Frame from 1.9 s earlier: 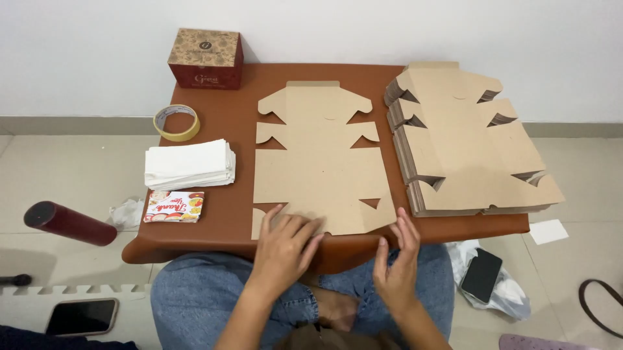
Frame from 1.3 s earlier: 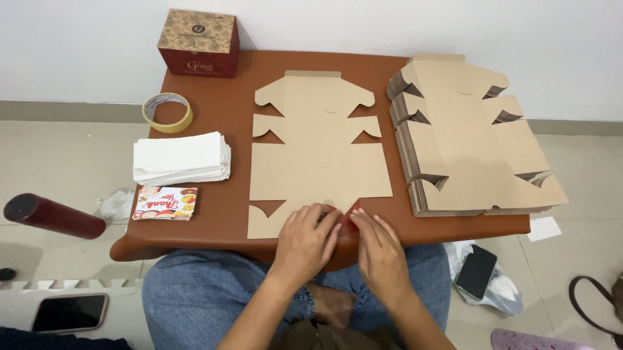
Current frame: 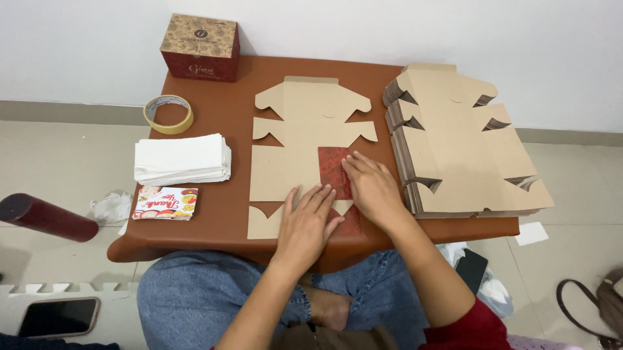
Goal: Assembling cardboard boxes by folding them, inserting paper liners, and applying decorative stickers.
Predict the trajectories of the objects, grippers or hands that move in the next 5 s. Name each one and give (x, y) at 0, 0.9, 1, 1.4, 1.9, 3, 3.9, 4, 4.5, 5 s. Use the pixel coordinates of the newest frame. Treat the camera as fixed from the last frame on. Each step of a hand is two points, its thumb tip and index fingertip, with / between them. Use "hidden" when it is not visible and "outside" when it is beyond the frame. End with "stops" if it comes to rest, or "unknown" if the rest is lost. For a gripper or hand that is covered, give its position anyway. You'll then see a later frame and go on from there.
left hand: (344, 220)/(334, 192) (344, 221)/(335, 193) (345, 220)/(335, 194) (345, 220)/(335, 194) (344, 220)/(334, 193) (347, 221)/(337, 193) (304, 221)/(294, 199) (266, 226)/(252, 210) (283, 246)/(280, 226) (293, 230)/(292, 211)
right hand: (353, 178)/(344, 163) (348, 167)/(341, 152) (351, 168)/(341, 147) (347, 143)/(336, 132) (337, 133)/(342, 119) (321, 110)/(336, 94) (334, 234)/(343, 197) (333, 234)/(343, 198) (331, 239)/(341, 201) (330, 239)/(340, 201)

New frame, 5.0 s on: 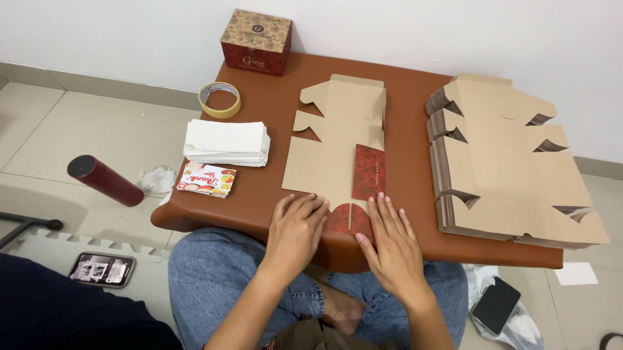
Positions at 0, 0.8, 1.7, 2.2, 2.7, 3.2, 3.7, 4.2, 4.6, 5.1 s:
red and kraft foldable cardboard box: (345, 153) (347, 153) (355, 152) (353, 162) (354, 164) (355, 164) (355, 163) (352, 166) (360, 164) (337, 147)
left hand: (323, 220)/(324, 202) (325, 218)/(291, 179) (336, 162)/(338, 142) (336, 174)/(325, 148) (336, 171)/(335, 138) (326, 152)/(331, 141) (328, 146)/(333, 125) (330, 121)/(336, 103) (324, 118)/(322, 104) (286, 121)/(276, 118)
right hand: (357, 234)/(372, 199) (340, 243)/(341, 209) (341, 243)/(341, 210) (346, 260)/(341, 225) (346, 262)/(341, 227) (347, 263)/(342, 227) (346, 263)/(342, 228) (354, 258)/(343, 229) (401, 247)/(389, 233) (417, 221)/(406, 190)

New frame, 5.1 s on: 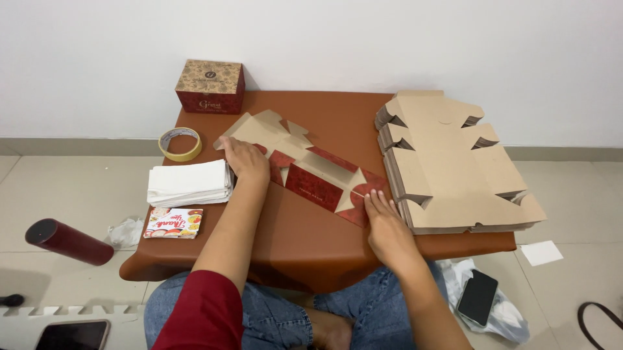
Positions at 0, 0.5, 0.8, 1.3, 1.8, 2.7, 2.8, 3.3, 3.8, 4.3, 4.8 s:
red and kraft foldable cardboard box: (300, 167) (305, 149) (303, 144) (305, 140) (297, 137) (306, 154) (318, 161) (315, 181) (308, 185) stops
left hand: (249, 151)/(240, 149) (247, 157)/(236, 154) (276, 145)/(274, 116) (326, 154)/(329, 150) (327, 153)/(329, 153) (342, 185)/(346, 186) (342, 195)/(345, 198) (297, 229)/(295, 203) (288, 245)/(285, 246) (284, 241)/(279, 246) (293, 239)/(291, 236)
right hand: (382, 225)/(368, 197) (377, 174)/(369, 161) (385, 158)/(378, 134) (382, 169)/(388, 168) (368, 153)/(369, 152) (395, 165)/(377, 161) (404, 171)/(387, 168) (343, 240)/(339, 233) (311, 208)/(304, 200) (312, 212)/(316, 216) (310, 213)/(316, 217)

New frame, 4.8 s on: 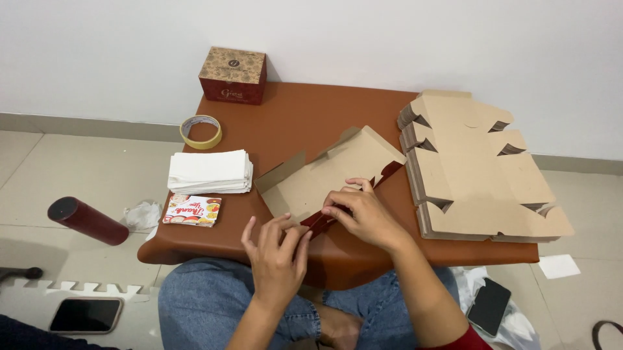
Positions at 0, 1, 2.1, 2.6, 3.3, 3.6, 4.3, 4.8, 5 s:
red and kraft foldable cardboard box: (325, 184) (325, 180) (330, 180) (345, 176) (341, 180) (343, 181) (340, 183) (335, 180) (333, 178)
left hand: (306, 235)/(305, 232) (320, 218)/(314, 219) (307, 230)/(308, 208) (323, 206)/(339, 194) (305, 195)/(310, 194) (326, 202)/(332, 202) (348, 242)/(338, 233) (302, 218)/(296, 207) (247, 189)/(246, 171)
right hand: (325, 210)/(330, 215) (367, 207)/(360, 201) (392, 202)/(370, 184) (351, 227)/(347, 226) (358, 220)/(356, 218) (355, 222)/(352, 219) (407, 217)/(392, 207) (369, 217)/(360, 208) (299, 183)/(292, 181)

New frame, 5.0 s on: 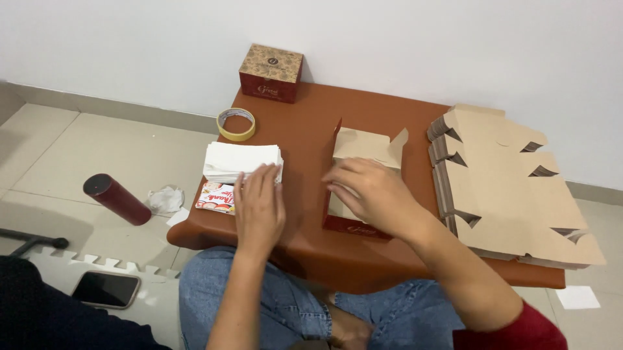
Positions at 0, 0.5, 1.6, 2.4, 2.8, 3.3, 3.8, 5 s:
white paper liner: (241, 159) (245, 160) (362, 195) (361, 201) (357, 196) stops
left hand: (279, 186)/(279, 168) (259, 178)/(261, 166) (330, 183)/(338, 191) (344, 181)/(345, 180) (217, 201)/(210, 184) (217, 207)/(202, 185) (219, 208)/(192, 186) (219, 207)/(191, 188)
right hand: (333, 185)/(326, 183) (284, 176)/(281, 170) (381, 184)/(383, 188) (376, 181)/(375, 185) (258, 218)/(251, 204) (233, 212)/(231, 196) (233, 216)/(233, 200) (241, 200)/(237, 200)

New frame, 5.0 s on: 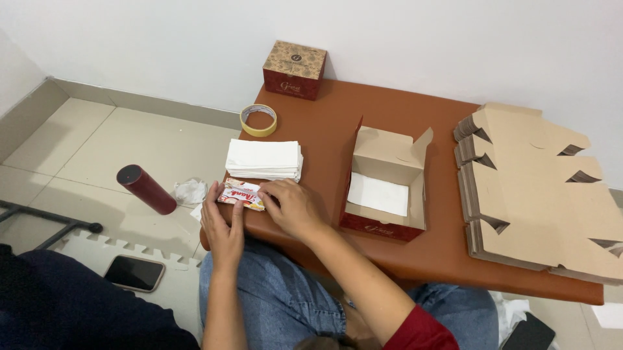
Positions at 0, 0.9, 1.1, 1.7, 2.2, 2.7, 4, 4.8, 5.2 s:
red and kraft foldable cardboard box: (386, 185) (386, 185) (386, 185) (386, 185) (386, 185) (388, 185) (392, 205) (394, 201) (397, 196)
colorful thank-you sticker: (243, 194) (291, 215) (351, 235) (382, 224) (382, 227) (384, 224) (384, 224) hidden hidden
left hand: (243, 202)/(218, 184) (276, 260)/(266, 228) (317, 245)/(327, 229) (354, 226)/(362, 213) (353, 221)/(365, 205) (352, 138)/(353, 126) (336, 223)/(340, 183) (340, 213)/(356, 182) (345, 209)/(357, 179)
right hand: (264, 197)/(260, 196) (282, 261)/(278, 232) (356, 259)/(353, 237) (399, 227)/(397, 215) (389, 217)/(389, 217) (433, 146)/(430, 136) (435, 233)/(429, 197) (430, 223)/(423, 194) (439, 210)/(424, 184)

